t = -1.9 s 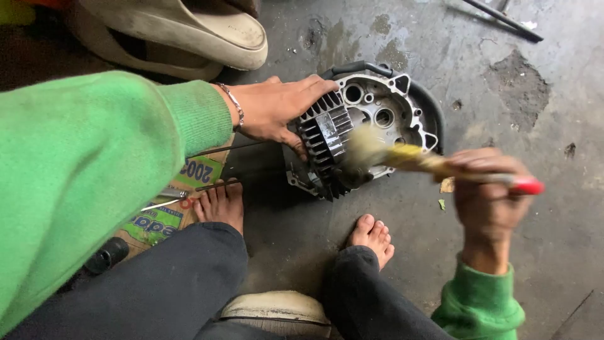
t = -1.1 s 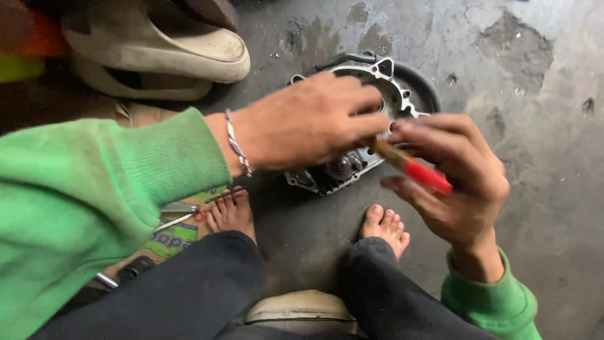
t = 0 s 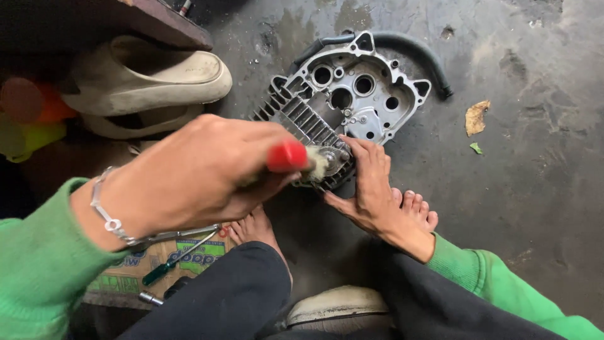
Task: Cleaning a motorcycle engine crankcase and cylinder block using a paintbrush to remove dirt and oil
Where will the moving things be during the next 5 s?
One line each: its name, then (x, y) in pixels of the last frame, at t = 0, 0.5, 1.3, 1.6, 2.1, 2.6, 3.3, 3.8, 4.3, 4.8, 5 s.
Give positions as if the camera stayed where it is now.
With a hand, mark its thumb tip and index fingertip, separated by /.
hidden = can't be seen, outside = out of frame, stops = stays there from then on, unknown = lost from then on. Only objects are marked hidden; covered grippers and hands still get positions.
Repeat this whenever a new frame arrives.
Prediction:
wooden paintbrush with red tip: (300, 161) (312, 152) (324, 150) (331, 195) (341, 188) (333, 196) (318, 149) (354, 108) (349, 108) (316, 97) (325, 103)
finned engine cylinder block: (304, 132) (307, 132) (324, 174) (300, 107) (296, 108) (298, 112) (322, 170) (330, 179) (331, 185) (327, 176) (326, 172)
left hand: (288, 176)/(306, 159) (297, 175)/(298, 158) (325, 161)/(332, 145) (316, 174)/(325, 176) (308, 170)/(344, 176) (305, 175)/(335, 182) (280, 155)/(317, 142) (329, 147)/(328, 145) (345, 150)/(327, 137) (328, 132)/(315, 119) (334, 134)/(318, 131)
right hand: (325, 191)/(344, 137) (327, 193)/(343, 137) (328, 191)/(346, 139) (337, 182)/(344, 135) (327, 189)/(339, 146) (342, 179)/(344, 135) (324, 191)/(341, 142) (330, 191)/(352, 145) (330, 190)/(344, 152) (329, 193)/(344, 143) (328, 194)/(344, 141)

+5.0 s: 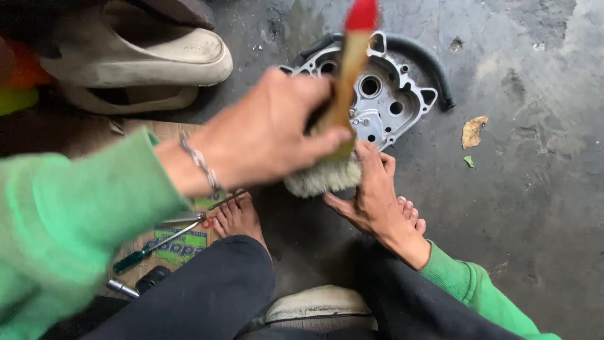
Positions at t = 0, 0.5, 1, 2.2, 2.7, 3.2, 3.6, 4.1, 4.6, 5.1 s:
wooden paintbrush with red tip: (342, 102) (330, 78) (302, 109) (331, 96) (345, 96) (383, 159) (380, 160) (394, 83) (402, 126) (399, 131)
finned engine cylinder block: (324, 172) (322, 162) (322, 141) (319, 164) (320, 168) (328, 180) (327, 169) (323, 151) (323, 160) (319, 153)
left hand: (348, 135)/(331, 131) (351, 116)/(347, 83) (303, 129)/(317, 119) (353, 137)/(357, 110) (358, 138)/(355, 112) (359, 155)/(362, 152) (366, 135)/(370, 141) (377, 127)/(372, 90) (371, 126)/(383, 118) (375, 128)/(371, 121)
right hand: (325, 194)/(347, 143) (324, 192)/(350, 148) (323, 191)/(347, 137) (326, 192)/(352, 156) (327, 193)/(351, 157) (326, 191)/(349, 170) (327, 190)/(350, 152) (330, 196)/(351, 139) (328, 192)/(356, 149) (325, 192)/(356, 146)

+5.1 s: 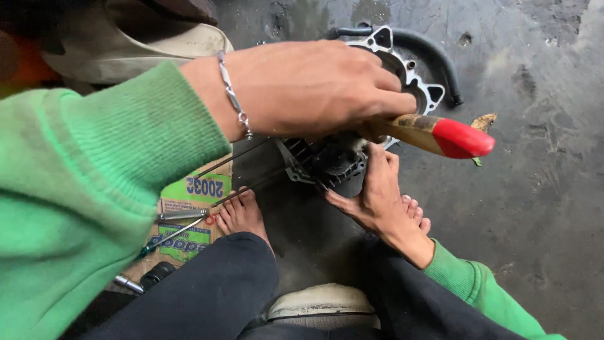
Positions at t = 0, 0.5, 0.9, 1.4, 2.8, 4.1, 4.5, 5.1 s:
wooden paintbrush with red tip: (404, 129) (391, 138) (380, 141) (357, 140) (368, 123) (320, 83) (269, 43) (253, 52)
finned engine cylinder block: (323, 151) (322, 149) (322, 150) (315, 142) (320, 147) (326, 151) (316, 141) (319, 137)
left hand: (379, 125)/(375, 119) (372, 120)/(370, 121) (361, 122)/(369, 126) (347, 118)/(346, 123) (361, 113)/(367, 112) (322, 117)/(309, 104) (275, 61)/(280, 34) (259, 64)/(262, 62)
right hand: (328, 190)/(360, 143) (328, 189)/(361, 139) (327, 187)/(361, 130) (327, 195)/(370, 153) (327, 193)/(359, 141) (330, 191)/(353, 142) stops

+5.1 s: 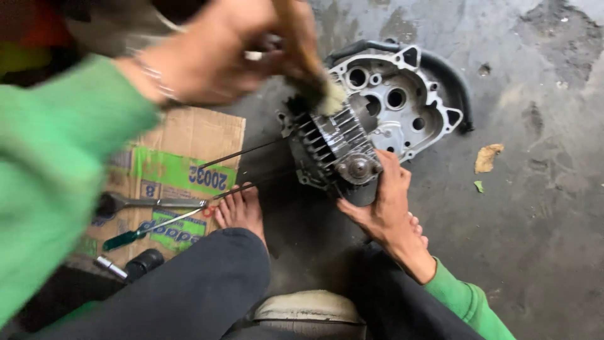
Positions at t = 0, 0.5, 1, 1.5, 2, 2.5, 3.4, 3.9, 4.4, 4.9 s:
wooden paintbrush with red tip: (302, 47) (280, 43) (331, 147) (426, 140) (461, 52) (464, 63) (465, 123) (426, 77) (428, 57) (463, 99)
finned engine cylinder block: (336, 142) (336, 141) (337, 152) (351, 174) (346, 153) (347, 162) (341, 150) (333, 139) (336, 138) (343, 151)
left hand: (304, 60)/(311, 58) (268, 53)/(285, 39) (284, 133)/(315, 135) (380, 121)/(386, 123) (417, 75)/(417, 85) (429, 74)/(432, 77) (414, 112)/(435, 128) (372, 82)/(404, 90) (407, 76)/(434, 63) (432, 119)/(447, 106)
right hand: (340, 196)/(368, 152) (340, 198)/(368, 153) (342, 198)/(376, 146) (339, 195)/(368, 155) (336, 199)/(371, 150) (338, 194)/(366, 150) (338, 195)/(365, 150) (337, 194)/(365, 150) (337, 200)/(372, 146) (429, 118)/(452, 98)

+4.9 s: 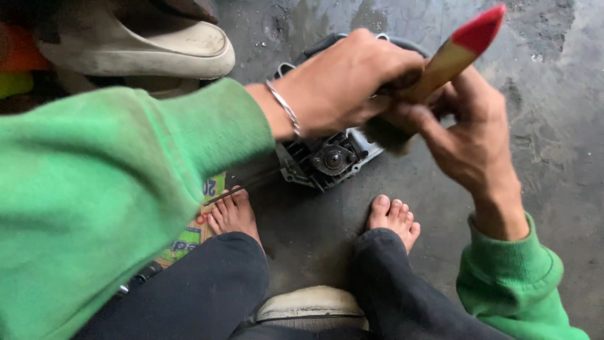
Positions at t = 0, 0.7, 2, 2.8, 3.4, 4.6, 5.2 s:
wooden paintbrush with red tip: (427, 83) (440, 79) (394, 96) (382, 90) (417, 52) (367, 55) (346, 63)
finned engine cylinder block: (317, 146) (312, 131) stops
left hand: (399, 106)/(411, 92) (307, 153)/(316, 69) (306, 150)/(312, 75) stops
right hand: (399, 106)/(417, 84) (424, 87)/(428, 74) (388, 109)/(383, 93) (378, 104)/(370, 85) (400, 54)/(418, 65) (358, 68)/(368, 54) (343, 77)/(338, 55)

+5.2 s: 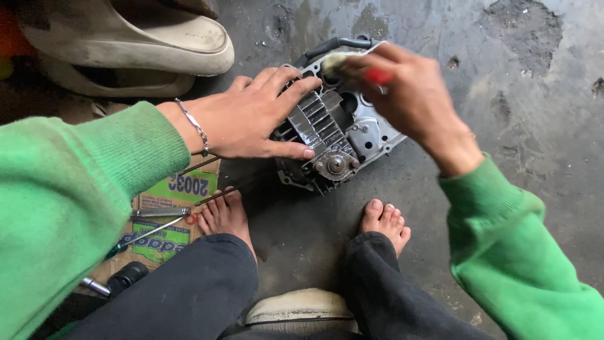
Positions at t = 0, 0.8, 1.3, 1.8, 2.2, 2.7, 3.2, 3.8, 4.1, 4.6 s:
wooden paintbrush with red tip: (354, 69) (329, 68) (326, 81) (388, 64) (421, 112) (423, 121) (477, 97) (419, 107) (420, 120) (554, 100)
left hand: (310, 154)/(317, 81) (311, 155)/(317, 81) (309, 155)/(313, 80) (308, 155)/(319, 83) (310, 155)/(319, 85) (309, 155)/(319, 84) (310, 156)/(320, 83) (310, 155)/(320, 83) (311, 155)/(321, 82) (300, 176)/(322, 78)
right hand: (350, 82)/(346, 60) (332, 73)/(335, 77) (345, 81)/(327, 73) (385, 79)/(372, 62) (405, 130)/(399, 116) (415, 135)/(409, 115) (455, 102)/(466, 81) (411, 114)/(412, 104) (402, 125)/(403, 113) (586, 106)/(579, 87)

